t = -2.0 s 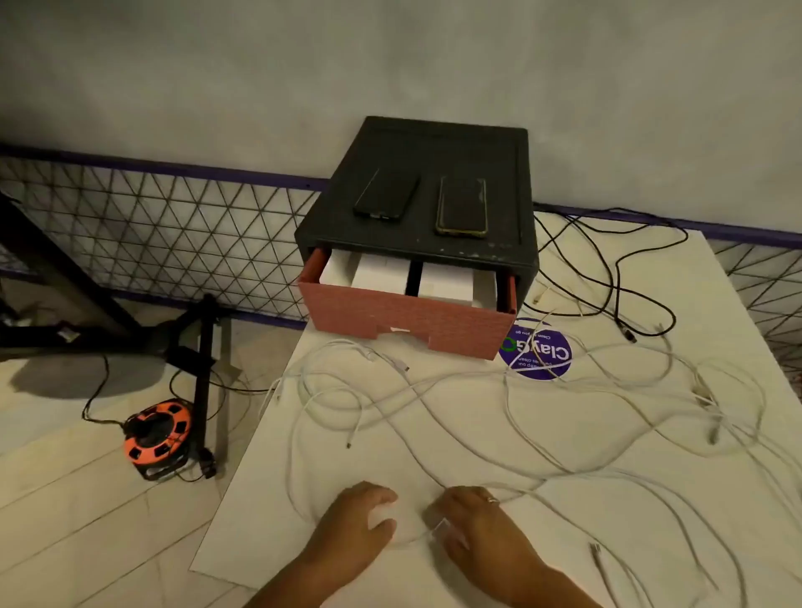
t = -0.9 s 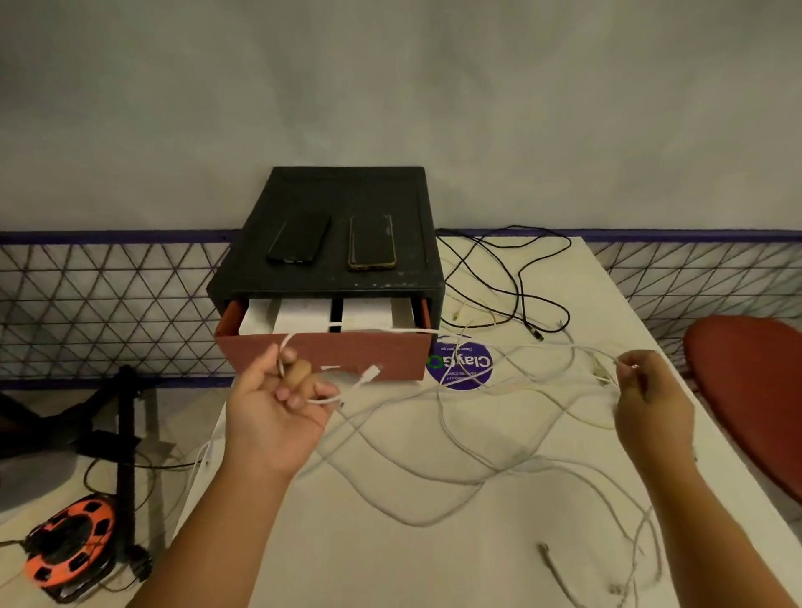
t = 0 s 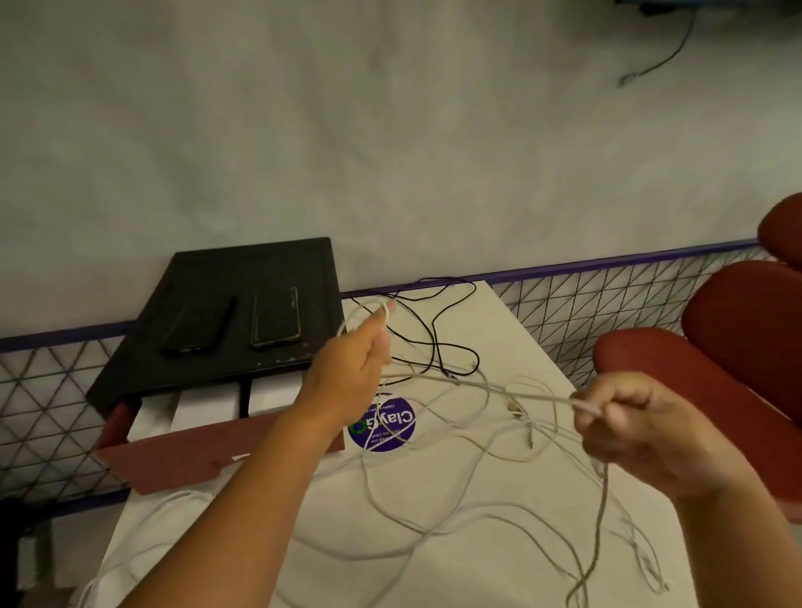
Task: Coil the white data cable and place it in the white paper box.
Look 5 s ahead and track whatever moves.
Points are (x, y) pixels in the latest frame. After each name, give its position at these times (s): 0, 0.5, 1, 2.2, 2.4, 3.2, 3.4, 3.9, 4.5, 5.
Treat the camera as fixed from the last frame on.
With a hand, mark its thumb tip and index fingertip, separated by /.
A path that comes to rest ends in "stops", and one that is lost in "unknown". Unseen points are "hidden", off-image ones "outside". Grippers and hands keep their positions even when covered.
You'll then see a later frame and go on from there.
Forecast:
white data cable: (514, 395) (512, 266) (412, 273) (378, 266) (371, 269) (364, 267) (357, 270) (320, 262) (350, 308) (375, 305)
left hand: (383, 324)/(393, 292) (380, 321)/(388, 349) (380, 245)/(420, 256) (355, 291)/(366, 284) (340, 275)/(357, 266) (335, 272)/(360, 271) (318, 266)/(364, 284) (282, 241)/(322, 225) (347, 284)/(371, 260) (360, 281)/(364, 332)
right hand: (585, 409)/(561, 417) (566, 242)/(564, 257) (402, 251)/(379, 228) (396, 237)/(377, 251) (396, 242)/(373, 256) (385, 255)/(365, 239) (380, 251)/(357, 236) (385, 279)/(354, 262) (361, 343)/(373, 367) (371, 266)/(353, 284)

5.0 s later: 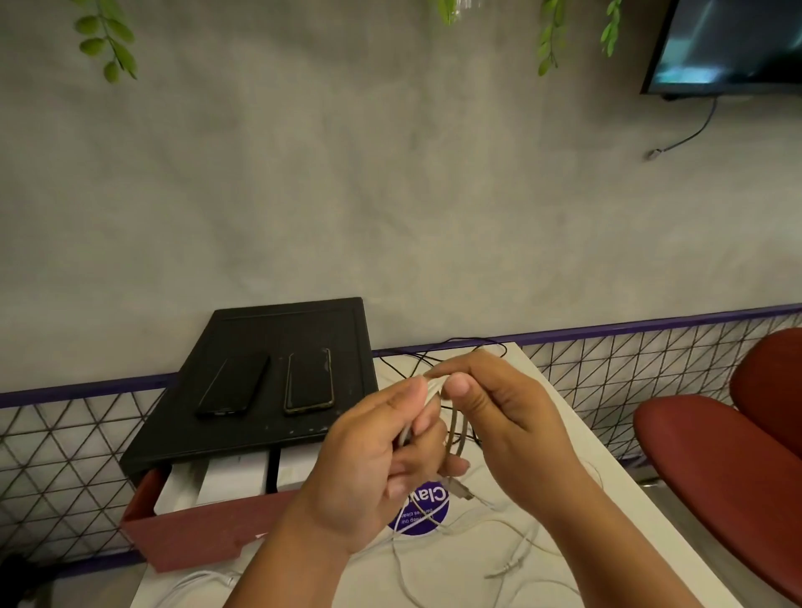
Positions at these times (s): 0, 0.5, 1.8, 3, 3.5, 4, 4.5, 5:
white data cable: (441, 407) (428, 395) (375, 363) (431, 404) (377, 384) (345, 409) (419, 422) (421, 423)
left hand: (424, 379)/(429, 436) (404, 352)/(413, 420) (341, 317)/(369, 282) (404, 364)/(430, 386) (331, 333)/(346, 364) (318, 346)/(336, 328) (415, 415)/(436, 439) (381, 371)/(373, 425)
right hand: (438, 366)/(414, 379) (447, 410)/(428, 345) (399, 433)/(382, 412) (441, 351)/(428, 385) (439, 366)/(435, 400) (397, 486)/(367, 484) (425, 409)/(433, 420) (451, 373)/(450, 386)

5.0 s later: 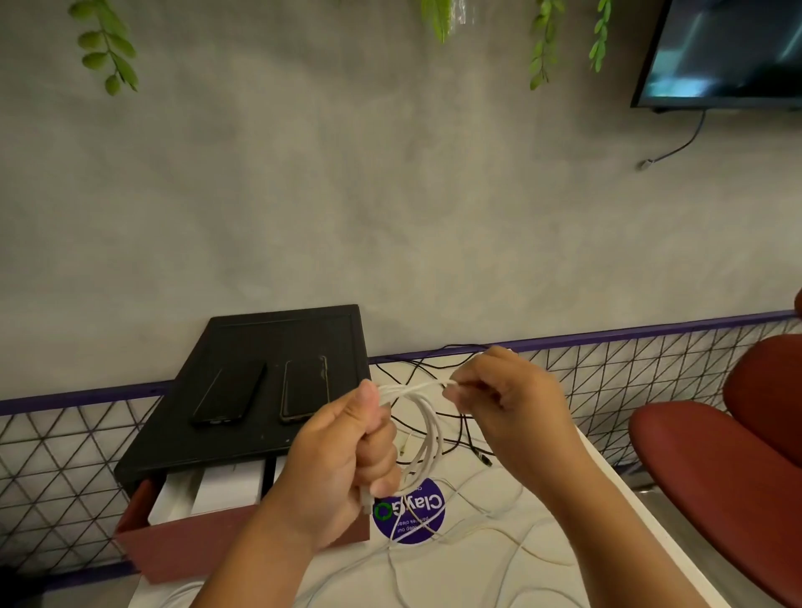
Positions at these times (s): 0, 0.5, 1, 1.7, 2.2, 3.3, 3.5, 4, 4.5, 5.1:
white data cable: (416, 432) (415, 437) (414, 441) (418, 433) (414, 441) (427, 431) (425, 432) (403, 446) (434, 532) outside
left hand: (376, 382)/(369, 436) (390, 380)/(377, 426) (392, 369)/(389, 433) (390, 374)/(391, 422) (385, 384)/(388, 432) (398, 398)/(413, 429) (397, 399)/(419, 434) (357, 400)/(374, 427) (419, 522)/(419, 490) outside
right hand: (445, 383)/(444, 396) (427, 374)/(452, 370) (412, 416)/(410, 343) (415, 425)/(412, 392) (403, 449)/(395, 419) (417, 442)/(416, 429) (414, 441)/(417, 430) (425, 458)/(408, 449) (468, 515)/(453, 516) outside

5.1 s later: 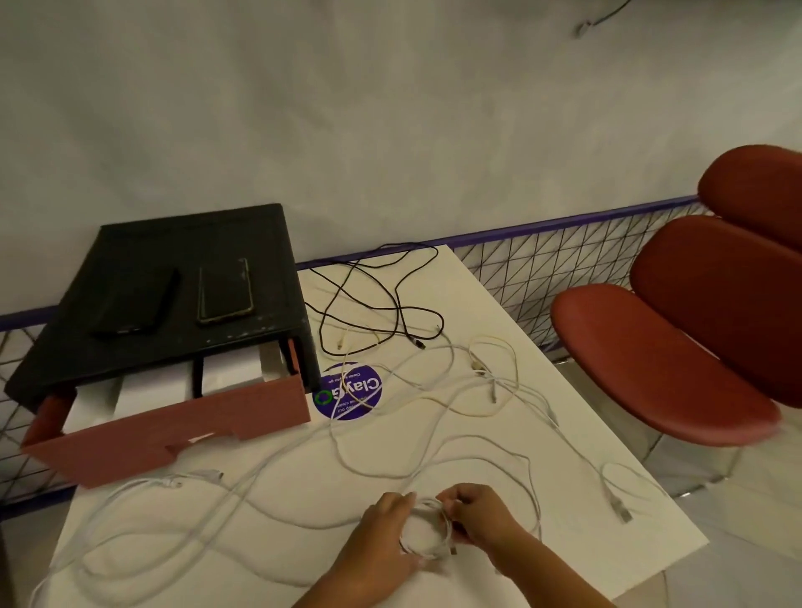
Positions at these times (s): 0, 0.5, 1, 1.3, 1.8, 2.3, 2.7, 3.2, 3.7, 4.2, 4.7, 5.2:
red plastic drawer: (175, 426) (175, 426) (175, 426) (175, 426) (177, 421) (166, 452) (144, 468) (138, 480) (141, 525) (132, 535) (114, 529) (126, 509)
white paper box: (238, 369) (238, 369) (238, 369) (238, 369) (238, 369) (238, 369) (238, 369) (238, 369) (238, 369) (238, 369) (249, 430) (238, 411)
left hand: (431, 551)/(417, 479) (416, 539)/(413, 487) (298, 439)/(290, 428) (186, 414)/(212, 427) (163, 401)/(204, 414) (151, 443)/(200, 440) (142, 451)/(196, 454) (133, 477)/(188, 462) (147, 515)/(224, 515) (212, 444)/(236, 457) (244, 440)/(204, 410) (223, 417)/(227, 408)
right hand: (449, 513)/(437, 518) (466, 505)/(447, 490) (405, 425)/(392, 415) (326, 368)/(323, 356) (276, 327)/(282, 312) (277, 324)/(282, 314) (278, 326)/(281, 316) (280, 328)/(282, 316) (273, 356)/(285, 318) (299, 433)/(299, 393) (257, 505)/(287, 462) (279, 465)/(301, 455)

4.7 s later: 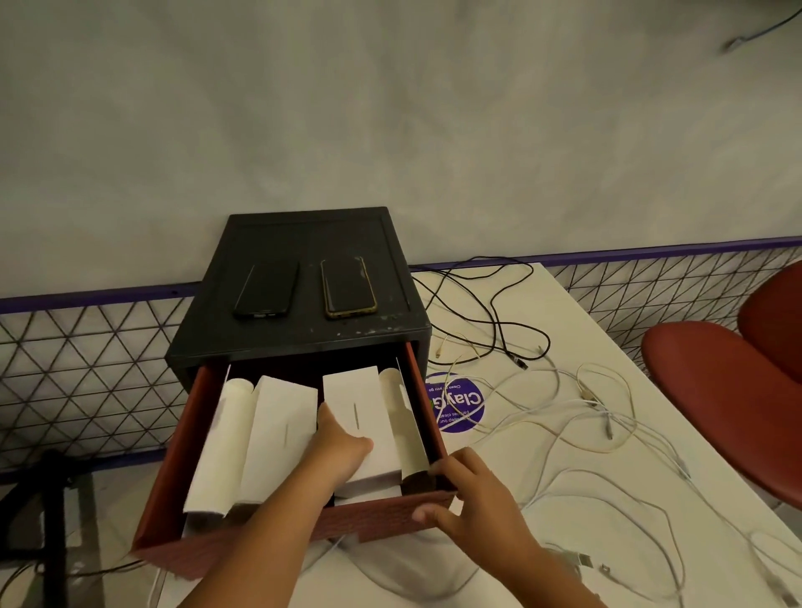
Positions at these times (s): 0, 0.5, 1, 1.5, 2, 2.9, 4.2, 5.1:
white data cable: (564, 562) (564, 562) (564, 562) (564, 562) (564, 562) (564, 562) (541, 579) (535, 575)
red plastic drawer: (307, 514) (311, 496) (337, 453) (341, 400) (299, 401) stops
white paper box: (372, 429) (373, 408) (297, 399) (293, 393) (336, 382) (394, 440) (385, 423) (391, 425)
left hand: (370, 438)/(328, 401) (361, 412)/(360, 403) (274, 409)/(282, 398) (260, 410)/(274, 398) (360, 435)/(357, 397) (349, 487)/(346, 417) (342, 467)/(336, 404) (349, 471)/(343, 405)
right hand: (402, 510)/(417, 469) (412, 470)/(429, 463) (403, 425)/(423, 424) (394, 375)/(405, 369) (384, 435)/(383, 395) (487, 478)/(471, 444) (567, 557)/(559, 562) (560, 577)/(548, 557)

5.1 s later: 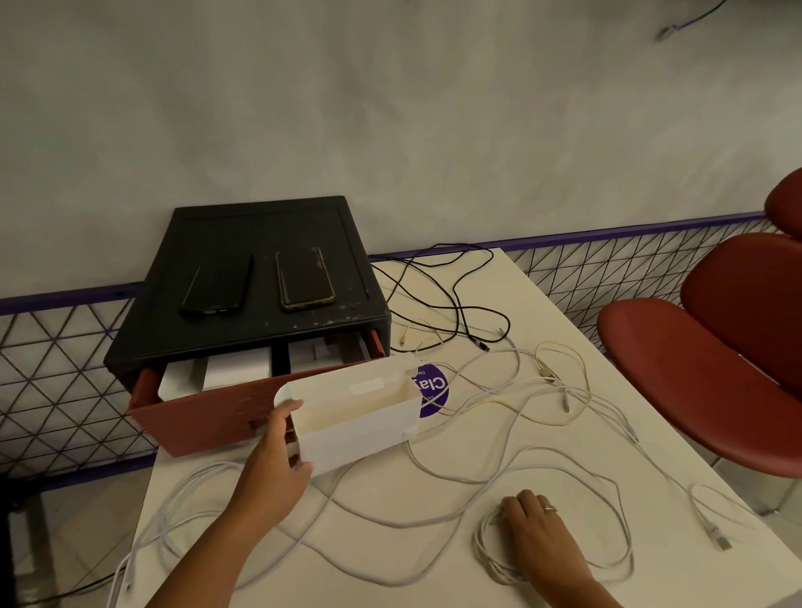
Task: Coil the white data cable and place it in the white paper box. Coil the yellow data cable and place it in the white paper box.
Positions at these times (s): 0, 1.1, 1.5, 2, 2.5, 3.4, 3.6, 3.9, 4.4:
white data cable: (499, 547) (428, 417) hidden hidden hidden hidden hidden hidden hidden
white paper box: (353, 415) (398, 471) (392, 475) (374, 447) (313, 419) (308, 415) stops
yellow data cable: (539, 421) (539, 421) (539, 421) (539, 421) (539, 421) (539, 421) (539, 421) (539, 421) (468, 332)
left hand: (312, 464)/(303, 398) (337, 503)/(353, 411) (332, 497)/(350, 407) (324, 484)/(334, 401) (273, 461)/(273, 410) (294, 490)/(285, 486) (326, 493)/(327, 494) (364, 479)/(367, 465) (345, 486)/(351, 449)
right hand: (523, 546)/(511, 528) (429, 390)/(435, 388) (413, 446)/(406, 444) (410, 451)/(396, 438) (384, 440)/(358, 402) (414, 435)/(405, 405) (435, 423)/(440, 397) (438, 422)/(439, 403) (460, 335)/(456, 340)

